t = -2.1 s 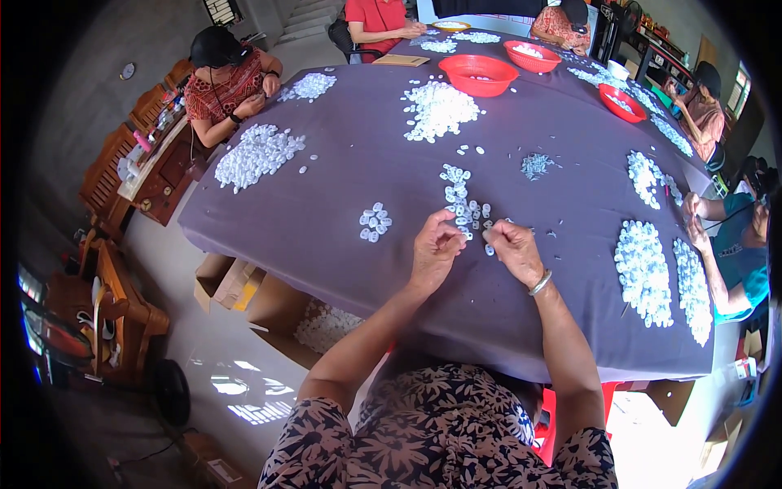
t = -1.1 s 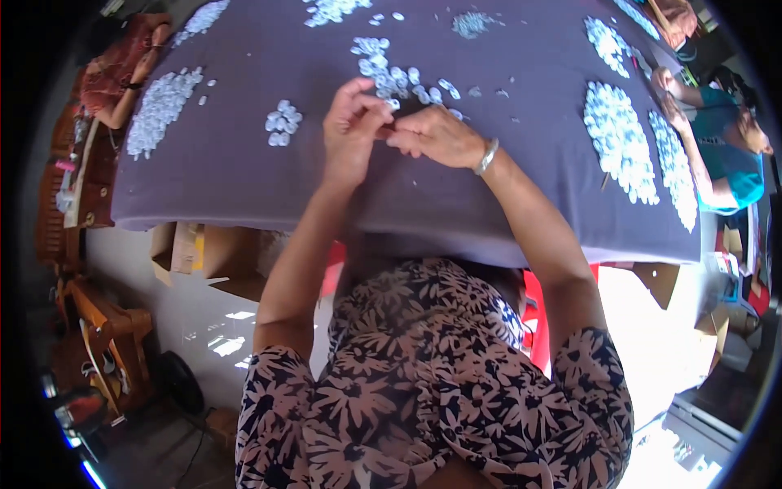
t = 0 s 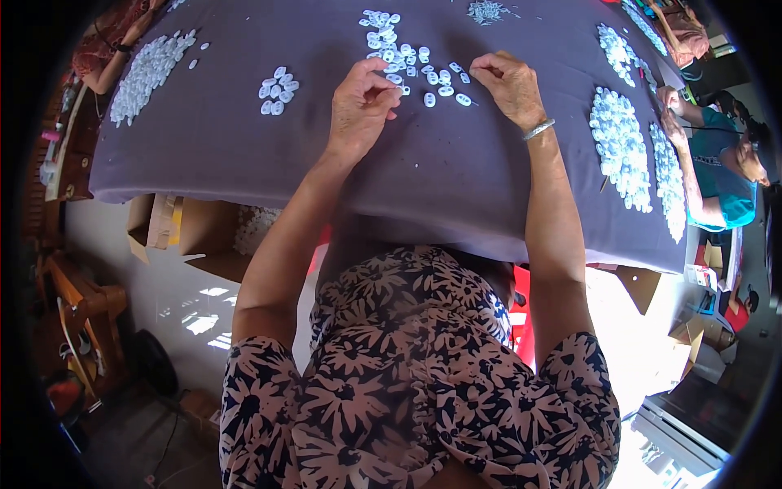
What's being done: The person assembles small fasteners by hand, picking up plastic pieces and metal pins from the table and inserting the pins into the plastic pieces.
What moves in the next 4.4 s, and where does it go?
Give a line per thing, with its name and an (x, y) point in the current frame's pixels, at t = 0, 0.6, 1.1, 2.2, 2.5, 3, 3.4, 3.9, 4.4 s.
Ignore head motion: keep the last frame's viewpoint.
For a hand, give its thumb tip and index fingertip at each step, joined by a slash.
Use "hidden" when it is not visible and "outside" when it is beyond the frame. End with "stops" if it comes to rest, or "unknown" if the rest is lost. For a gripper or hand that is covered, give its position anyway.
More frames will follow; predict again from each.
small white plastic fastener insert: (403, 90) (404, 91) (405, 92) (413, 92) (419, 95) (421, 98) stops
white oval plastic fastener shell: hidden hidden hidden (460, 96) (436, 77) (424, 84) stops
left hand: (399, 91)/(389, 66) (400, 90)/(391, 67) (400, 92)/(393, 69) (409, 90)/(401, 66) (413, 95)/(406, 68) unknown
right hand: (476, 70)/(476, 65) (455, 84)/(455, 78) (442, 99)/(443, 87) (462, 102)/(459, 95) (440, 78)/(433, 69) (429, 80)/(420, 75) stops

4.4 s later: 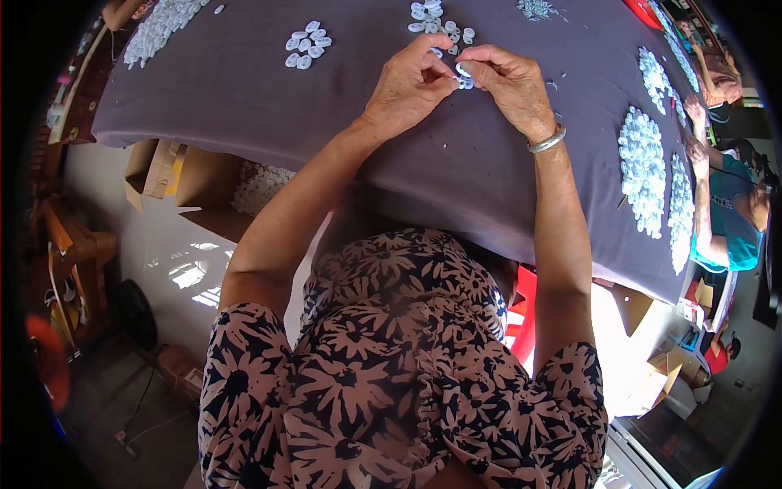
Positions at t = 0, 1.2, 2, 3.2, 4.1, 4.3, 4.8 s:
white oval plastic fastener shell: (463, 70) (464, 74) (462, 81) (337, 37) (335, 49) stops
left hand: (453, 84)/(452, 49) (454, 72)/(455, 49) (455, 73)/(462, 57) (328, 30)/(334, 27) (424, 69)/(424, 59) stops
right hand: (469, 65)/(460, 56) (458, 87)/(456, 63) (446, 92)/(463, 76) (554, 41)/(539, 63) (484, 84)/(486, 75) (487, 81)/(491, 71) (469, 85)/(473, 74)

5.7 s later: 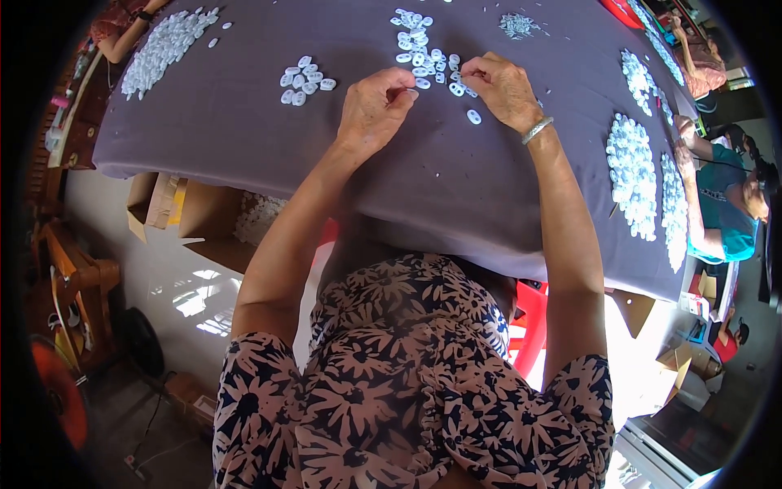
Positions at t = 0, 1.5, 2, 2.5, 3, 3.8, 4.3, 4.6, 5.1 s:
small white plastic fastener insert: (412, 90) (438, 98) (439, 90) (440, 89) (441, 87) (443, 105) (451, 107) stops
left hand: (413, 94)/(411, 85) (434, 92)/(433, 81) (430, 89)/(431, 74) (433, 91)/(429, 68) (430, 92)/(432, 63) (441, 104)/(431, 82) (447, 107)/(435, 85) stops
right hand: (468, 76)/(468, 71) (451, 98)/(442, 85) (450, 89)/(445, 90) (447, 93)/(443, 93) (447, 91)/(446, 92) (497, 114)/(501, 110) (469, 87)/(466, 87) (460, 87)/(455, 82) (457, 92)/(453, 86)

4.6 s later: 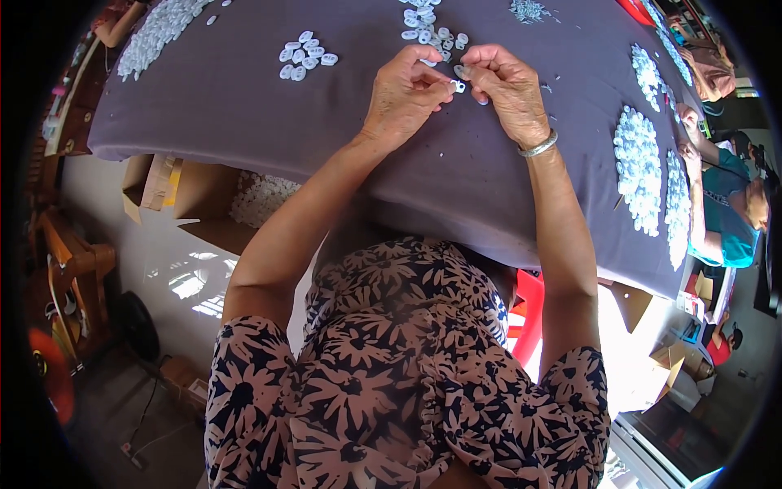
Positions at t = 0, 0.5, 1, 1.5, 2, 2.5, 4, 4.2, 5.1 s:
small white plastic fastener insert: (458, 86) (460, 88) (456, 86) (455, 86) (454, 80) (453, 76) (428, 63) stops
left hand: (453, 86)/(442, 62) (454, 89)/(443, 62) (447, 83)/(434, 64) (447, 82)/(431, 68) (448, 76)/(429, 65) (446, 75)/(424, 63) (422, 65)/(404, 51) stops
right hand: (469, 68)/(464, 62) (465, 73)/(462, 66) (462, 70)/(459, 67) (461, 71)/(458, 68) (468, 69)/(461, 64) (463, 79)/(456, 76) (491, 75)/(491, 68) (487, 73)/(488, 67) (476, 104)/(484, 96)

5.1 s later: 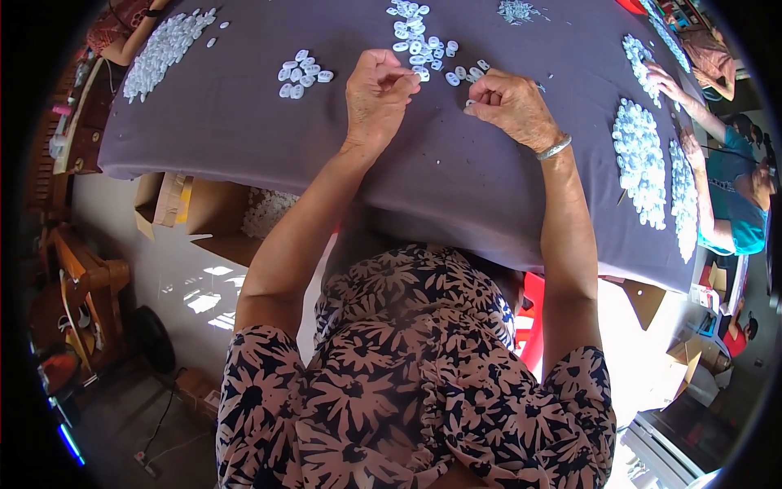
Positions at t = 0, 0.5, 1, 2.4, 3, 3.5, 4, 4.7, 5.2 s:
small white plastic fastener insert: (422, 76) (423, 77) (424, 77) (425, 79) (452, 94) (456, 96) (457, 92) (451, 87) (448, 89)
white oval plastic fastener shell: (470, 104) (474, 108) (471, 105) (473, 94) (475, 90) (473, 87) (471, 110) (462, 111) (462, 111)
left hand: (416, 76)/(398, 65) (418, 77)/(400, 66) (419, 77)/(401, 66) (420, 77)/(404, 69) (446, 92)/(434, 76) (452, 93)/(444, 78) (450, 91)/(438, 73) (446, 90)/(439, 67) (441, 89)/(433, 66)
right hand: (470, 109)/(477, 101) (484, 75)/(481, 71) (473, 111)/(476, 100) (476, 95)/(471, 88) (480, 84)/(472, 80) (479, 85)/(470, 81) (479, 100)/(470, 96) (458, 90)/(455, 94) (459, 95)/(456, 95)

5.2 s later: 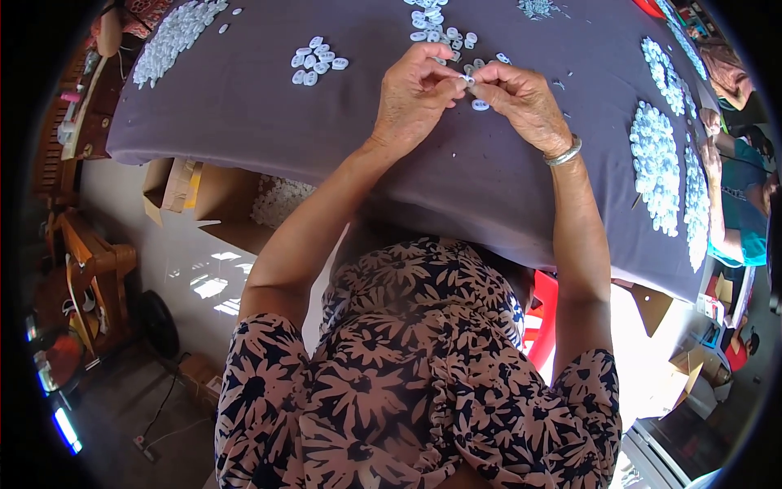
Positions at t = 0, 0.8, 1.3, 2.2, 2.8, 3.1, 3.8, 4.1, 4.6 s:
small white plastic fastener insert: (468, 81) (468, 89) (474, 94) (475, 95) (475, 95) (475, 95) (471, 92) stops
white oval plastic fastener shell: (480, 105) (494, 68) (481, 77) (479, 77) (479, 77) (479, 78) (470, 83) stops
right hand: (478, 88)/(475, 88) (494, 77)/(494, 73) (487, 74)/(482, 66) (487, 75)/(482, 66) (488, 74)/(481, 67) (487, 75)/(481, 67) (478, 83)/(473, 75) (473, 97)/(470, 78) (476, 95)/(473, 72)

